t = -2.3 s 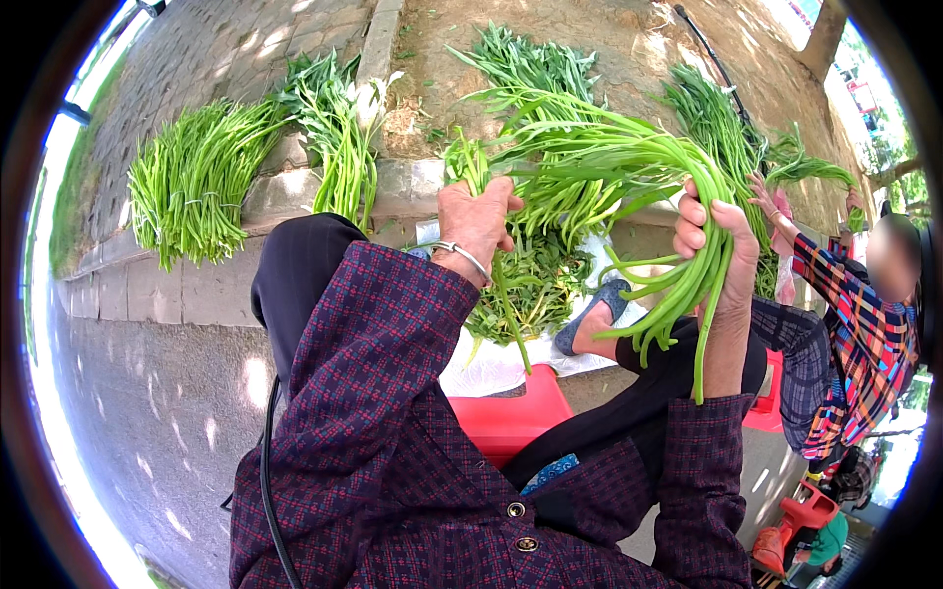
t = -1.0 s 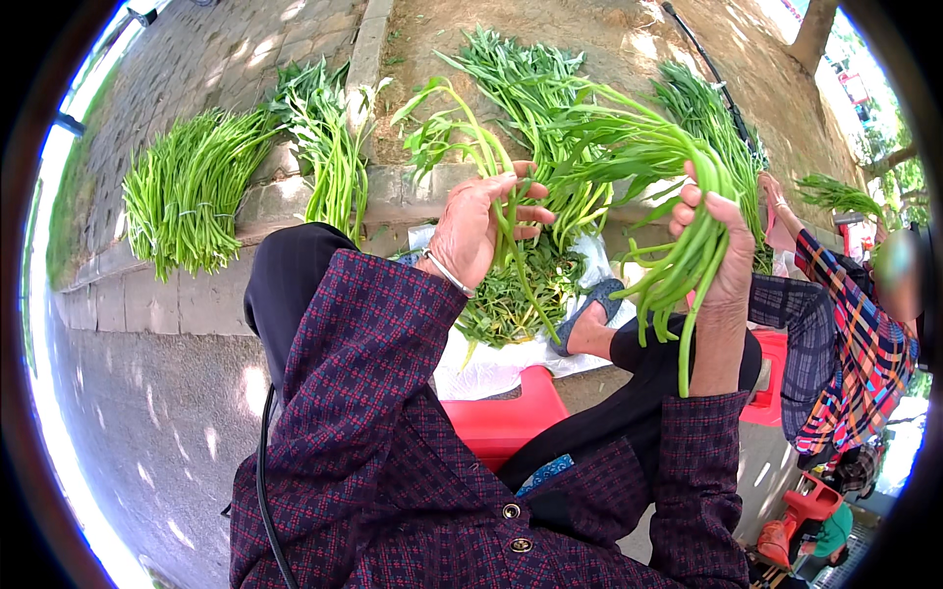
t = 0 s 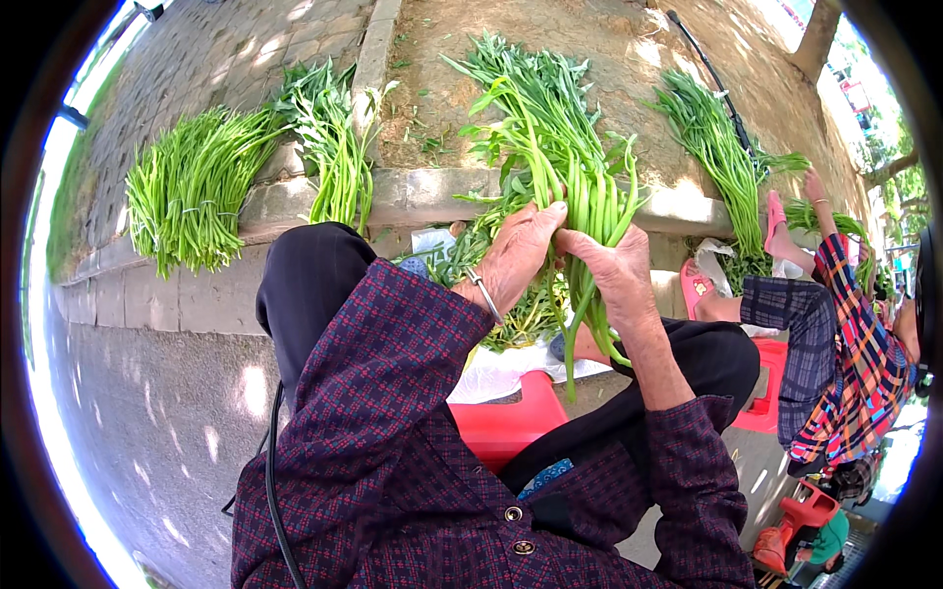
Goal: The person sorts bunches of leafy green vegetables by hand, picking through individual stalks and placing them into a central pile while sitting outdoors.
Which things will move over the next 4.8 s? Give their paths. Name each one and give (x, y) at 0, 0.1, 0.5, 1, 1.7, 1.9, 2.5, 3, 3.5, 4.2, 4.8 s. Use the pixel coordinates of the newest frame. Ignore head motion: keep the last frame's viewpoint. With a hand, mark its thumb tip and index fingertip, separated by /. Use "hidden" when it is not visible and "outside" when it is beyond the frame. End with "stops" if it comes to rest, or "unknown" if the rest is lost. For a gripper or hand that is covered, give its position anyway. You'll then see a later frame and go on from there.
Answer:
bunch of water spinach: (592, 206) (594, 204) (617, 197) (607, 209) (620, 191) (590, 204) (634, 183) (639, 179) (576, 191) (572, 192) (588, 186)
handful of water spinach stalks: (539, 177) (547, 180) (516, 190) (527, 198) (480, 182) (510, 185) (485, 191) (499, 177) (507, 168) (518, 180) hidden
left hand: (561, 203)/(573, 198) (566, 209)/(578, 206) (539, 182)/(554, 208) (536, 178)/(548, 213) (486, 157)/(497, 184) (533, 183)/(541, 206) (490, 167)/(502, 175) (517, 170)/(519, 165) (548, 193)/(546, 178) (549, 192)/(550, 189) (566, 219)/(563, 200)
right hand: (566, 233)/(564, 207) (570, 228)/(570, 207) (616, 206)/(613, 193) (596, 218)/(592, 201) (619, 209)/(608, 195) (576, 231)/(566, 210) (630, 199)/(623, 186) (631, 194)/(626, 186) (551, 235)/(548, 218) (536, 233)/(540, 209) (582, 206)/(579, 188)

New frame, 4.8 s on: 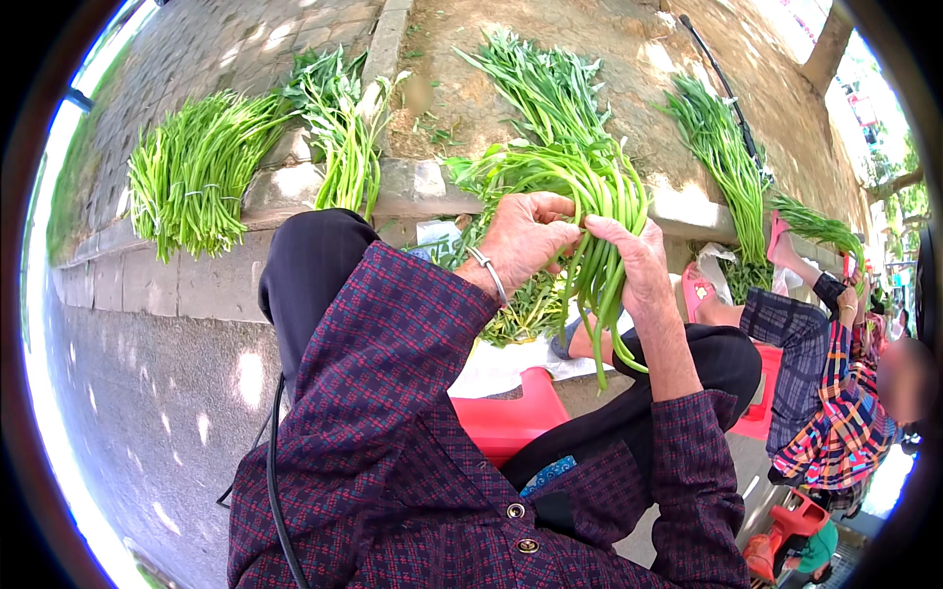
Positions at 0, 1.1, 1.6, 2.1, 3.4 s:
bunch of water spinach: (604, 199) (627, 181) (635, 179) (663, 172) (647, 176)
left hand: (581, 231)/(578, 210) (590, 230)/(595, 223) (590, 258)/(587, 262) (570, 265)/(567, 268) (584, 229)/(584, 236)
right hand: (597, 219)/(595, 200) (646, 220)/(621, 196) (651, 216)/(632, 192) (684, 214)/(663, 188) (672, 218)/(642, 191)

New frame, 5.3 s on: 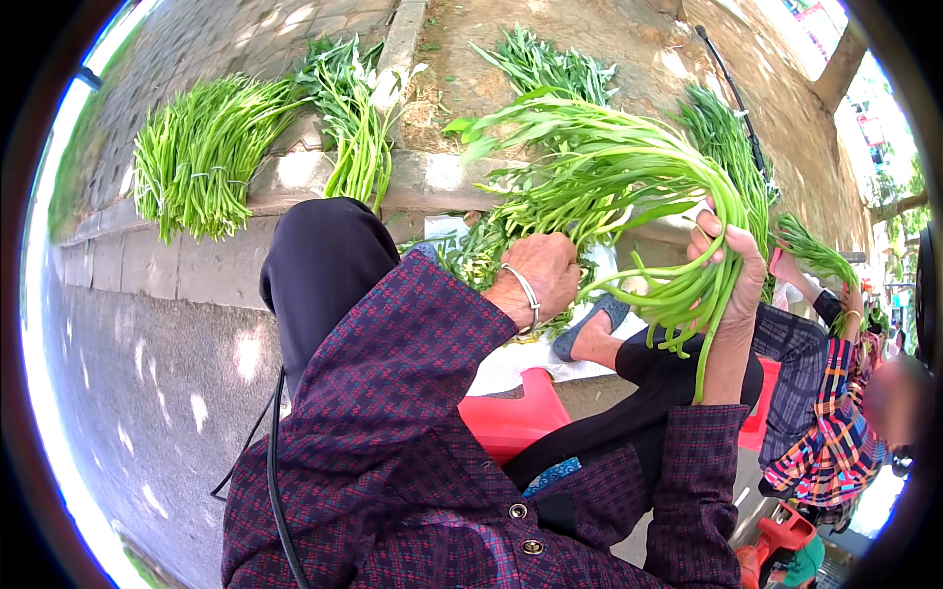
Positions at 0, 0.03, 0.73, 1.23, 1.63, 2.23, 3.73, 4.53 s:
bunch of water spinach: (681, 171) (684, 175) (650, 203) (615, 222) (619, 226) (670, 201) (623, 213) (694, 202)
handful of water spinach stalks: hidden hidden hidden hidden (567, 212) (522, 185) (563, 210) (525, 169)
left hand: (569, 268)/(560, 273) (564, 268)/(558, 272) (601, 193)/(607, 213) (577, 189)/(585, 208) (581, 203)/(580, 218) (532, 146)/(549, 155) (573, 216)/(576, 221) (521, 136)/(541, 148)
right hand: (734, 231)/(708, 197) (738, 231)/(712, 196) (649, 232)/(641, 208) (602, 236)/(592, 220) (590, 242)/(587, 227) (660, 204)/(643, 197) (594, 228)/(583, 221) (685, 208)/(667, 197)

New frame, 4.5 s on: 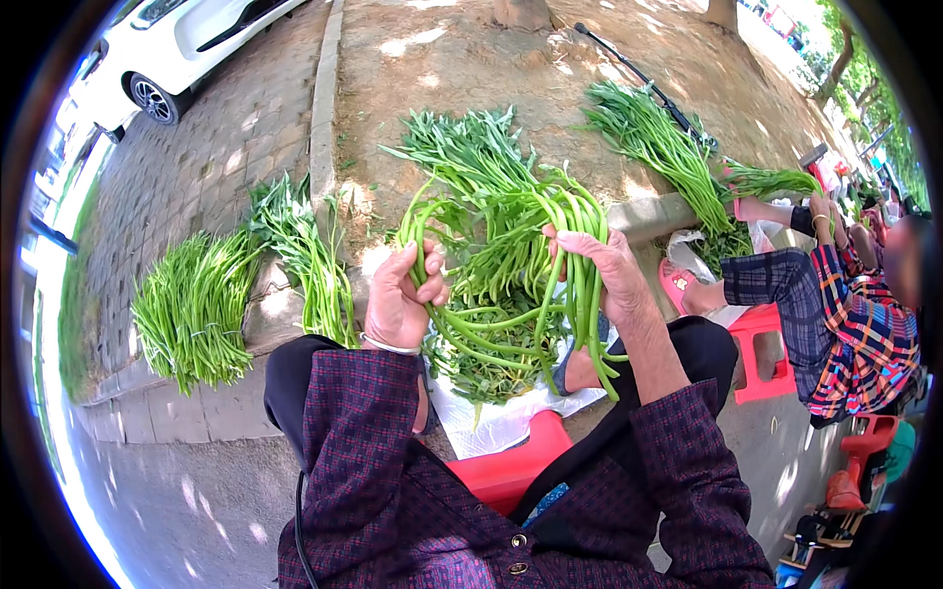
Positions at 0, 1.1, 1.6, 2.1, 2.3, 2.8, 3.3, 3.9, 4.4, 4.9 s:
bunch of water spinach: (575, 224) (530, 258) (537, 259) (576, 234) (578, 232) (555, 243) (552, 237) (590, 207) (544, 240) (533, 260)
handful of water spinach stalks: (421, 268) (476, 292) (472, 293) (441, 291) (440, 291) (459, 291) (469, 293) (441, 285) (482, 298) (478, 293)
left hand: (407, 243)/(427, 245) (494, 290)/(505, 291) (487, 279)/(499, 276) (439, 249)/(453, 258) (437, 249)/(452, 254) (478, 274)/(481, 272) (490, 280)/(494, 282) (462, 261)/(467, 268) (511, 289)/(512, 291) (502, 282)/(505, 274)
right hand: (565, 235)/(551, 232) (513, 273)/(508, 280) (517, 273)/(504, 278) (562, 239)/(550, 244) (563, 237)/(550, 243) (540, 246)/(522, 252) (541, 243)/(524, 248) (605, 211)/(573, 216) (540, 241)/(521, 258) (521, 254)/(506, 265)

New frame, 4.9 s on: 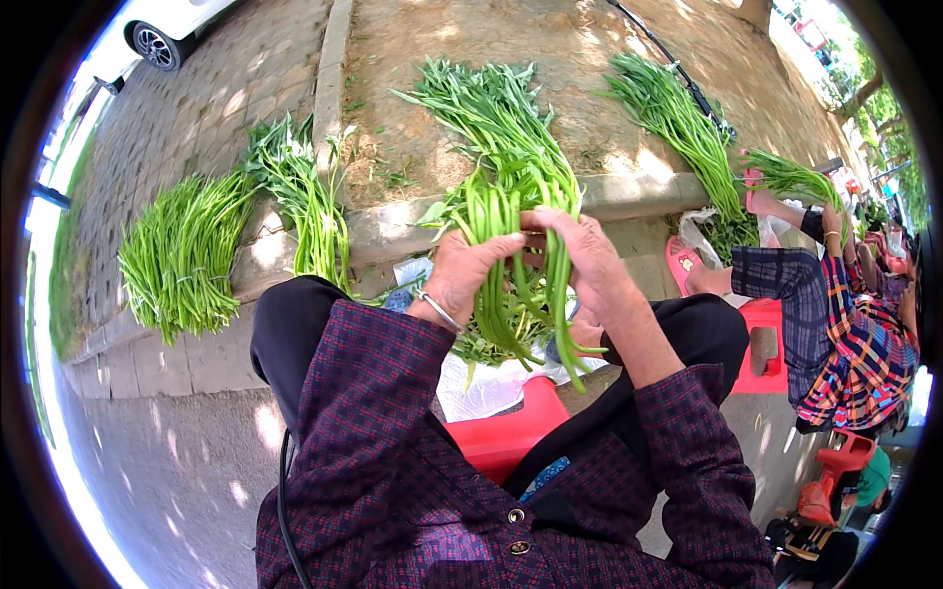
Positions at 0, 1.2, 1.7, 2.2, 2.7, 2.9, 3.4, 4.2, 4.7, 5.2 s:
bunch of water spinach: (557, 218) (573, 224) (573, 216) (598, 194) (555, 218) (565, 223) (561, 228) (565, 225) (607, 194) (551, 227)
handful of water spinach stalks: (492, 247) (510, 255) (510, 263) (472, 236) (503, 241) (503, 246) (499, 253) (481, 250) (456, 248) (490, 250)
left hand: (520, 238)/(523, 230) (528, 268)/(541, 243) (540, 269)/(548, 265) (509, 233)/(509, 239) (544, 259)/(542, 241) (538, 253)/(536, 238) (530, 253)/(533, 246) (501, 238)/(502, 239) (464, 212)/(476, 211) (508, 239)/(509, 235)
right hand: (545, 210)/(526, 220) (553, 211)/(544, 227) (539, 220)/(540, 247) (597, 186)/(569, 194) (548, 215)/(530, 224) (543, 217)/(533, 239) (541, 225)/(538, 248) (541, 214)/(532, 233) (596, 184)/(584, 193) (523, 231)/(524, 245)

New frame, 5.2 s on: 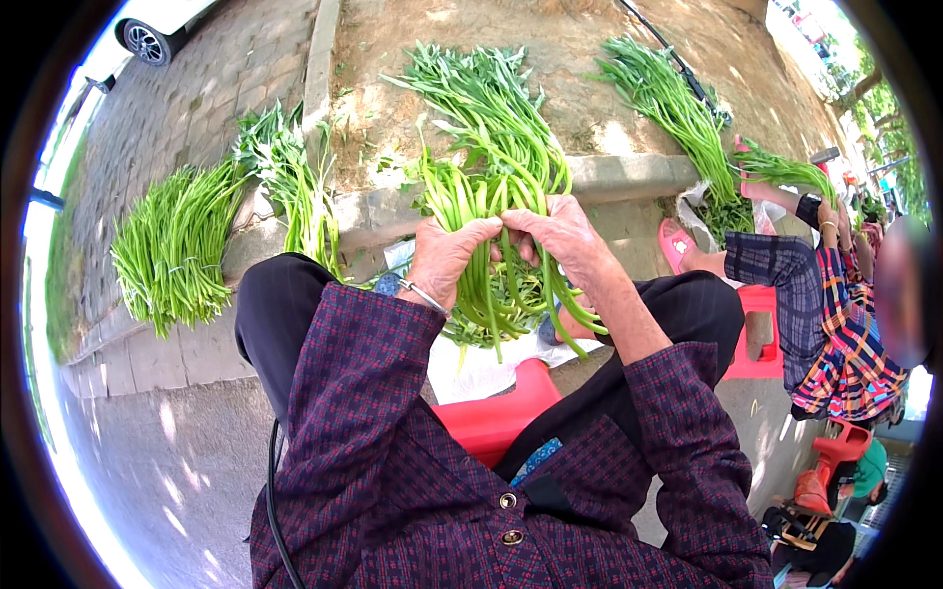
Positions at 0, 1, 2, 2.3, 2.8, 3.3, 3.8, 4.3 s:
bunch of water spinach: (536, 209) (535, 216) (579, 190) (550, 203) (536, 214) (568, 191) (523, 215) (563, 164)
handful of water spinach stalks: (474, 233) (485, 238) (440, 228) (472, 233) (477, 240) (458, 226) (477, 232) (491, 245)
left hand: (493, 221)/(494, 217) (516, 234)/(516, 220) (448, 203)/(470, 201) (501, 227)/(501, 216) (505, 237)/(509, 227) (479, 211)/(481, 206) (504, 226)/(502, 215) (516, 247)/(513, 251)
right hand: (507, 213)/(509, 228) (524, 194)/(505, 211) (568, 170)/(546, 190) (525, 193)/(514, 206) (510, 206)/(517, 227) (566, 179)/(549, 179) (520, 195)/(509, 207) (551, 161)/(537, 163)

